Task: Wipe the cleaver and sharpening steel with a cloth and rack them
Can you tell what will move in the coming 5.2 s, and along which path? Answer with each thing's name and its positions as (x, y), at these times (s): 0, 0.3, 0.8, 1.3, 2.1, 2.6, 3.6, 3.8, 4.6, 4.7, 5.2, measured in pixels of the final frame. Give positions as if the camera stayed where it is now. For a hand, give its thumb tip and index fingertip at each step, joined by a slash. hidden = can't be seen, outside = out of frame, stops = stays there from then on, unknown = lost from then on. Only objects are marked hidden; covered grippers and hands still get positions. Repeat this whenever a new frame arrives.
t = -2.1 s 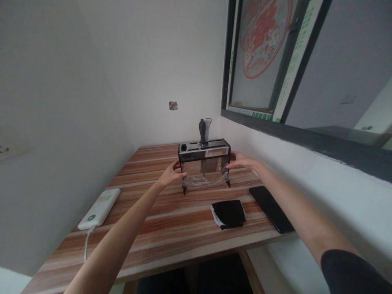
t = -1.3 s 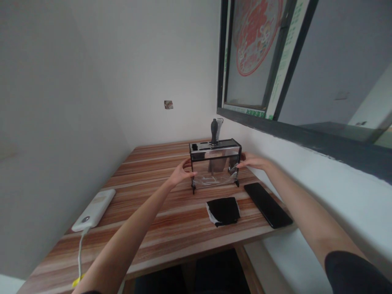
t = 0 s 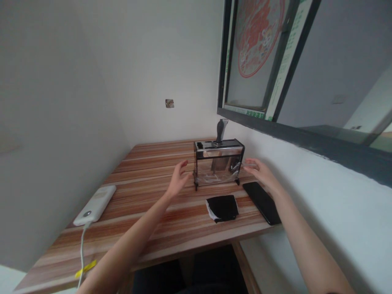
left hand: (192, 173)/(188, 161) (211, 218)/(217, 206) (219, 227)/(225, 213) (175, 171)/(182, 173) (178, 175)/(186, 180) (178, 176)/(185, 181) (178, 175)/(186, 181) (178, 175)/(185, 181) (179, 175)/(183, 184) stops
right hand: (244, 167)/(244, 160) (230, 197)/(228, 193) (233, 196)/(233, 195) (177, 176)/(172, 186) (179, 178)/(173, 183) stops

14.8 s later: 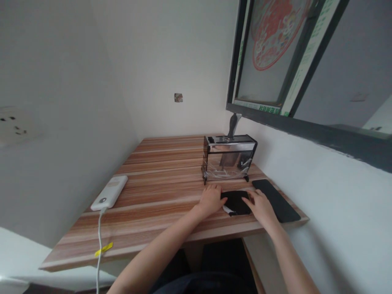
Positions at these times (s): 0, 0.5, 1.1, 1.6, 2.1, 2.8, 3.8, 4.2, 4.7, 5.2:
steel knife rack with knives: (228, 158) (228, 158) (228, 158) (228, 158) (228, 158) (228, 158) (228, 158) (229, 158) (218, 151) (178, 152)
black folded cloth: (236, 203) (224, 198) (165, 194) (143, 203) stops
left hand: (227, 198)/(223, 194) (215, 192)/(215, 185) (161, 186)/(163, 183) (141, 196)/(144, 191) (142, 192)/(149, 187) (199, 164)/(196, 153) (211, 165)/(211, 151) (211, 164)/(210, 150) (197, 156)/(198, 143) (156, 154)/(161, 145)
right hand: (244, 197)/(245, 194) (234, 195)/(238, 189) (176, 192)/(174, 180) (159, 201)/(152, 194) (170, 194)/(166, 190) (257, 157)/(259, 147) (252, 163)/(242, 154) (250, 162)/(242, 154) (238, 157)/(232, 148) (199, 156)/(195, 148)

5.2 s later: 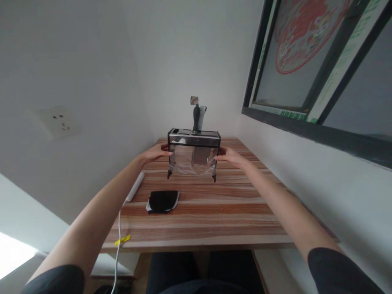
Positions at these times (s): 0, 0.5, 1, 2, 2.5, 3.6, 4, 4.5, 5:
steel knife rack with knives: (194, 154) (167, 159) (163, 161) stops
left hand: (173, 154)/(178, 146) (148, 163)/(153, 156) (144, 165)/(149, 157) (142, 158)/(138, 149) (165, 206)/(169, 198) (209, 203)/(208, 209) (205, 204)/(202, 209) (207, 206)/(202, 211) (208, 206)/(202, 211)
right hand: (215, 160)/(211, 151) (189, 162)/(186, 151) (185, 165)/(183, 153) (185, 170)/(185, 153) (197, 176)/(196, 174) (210, 192)/(215, 202) stops

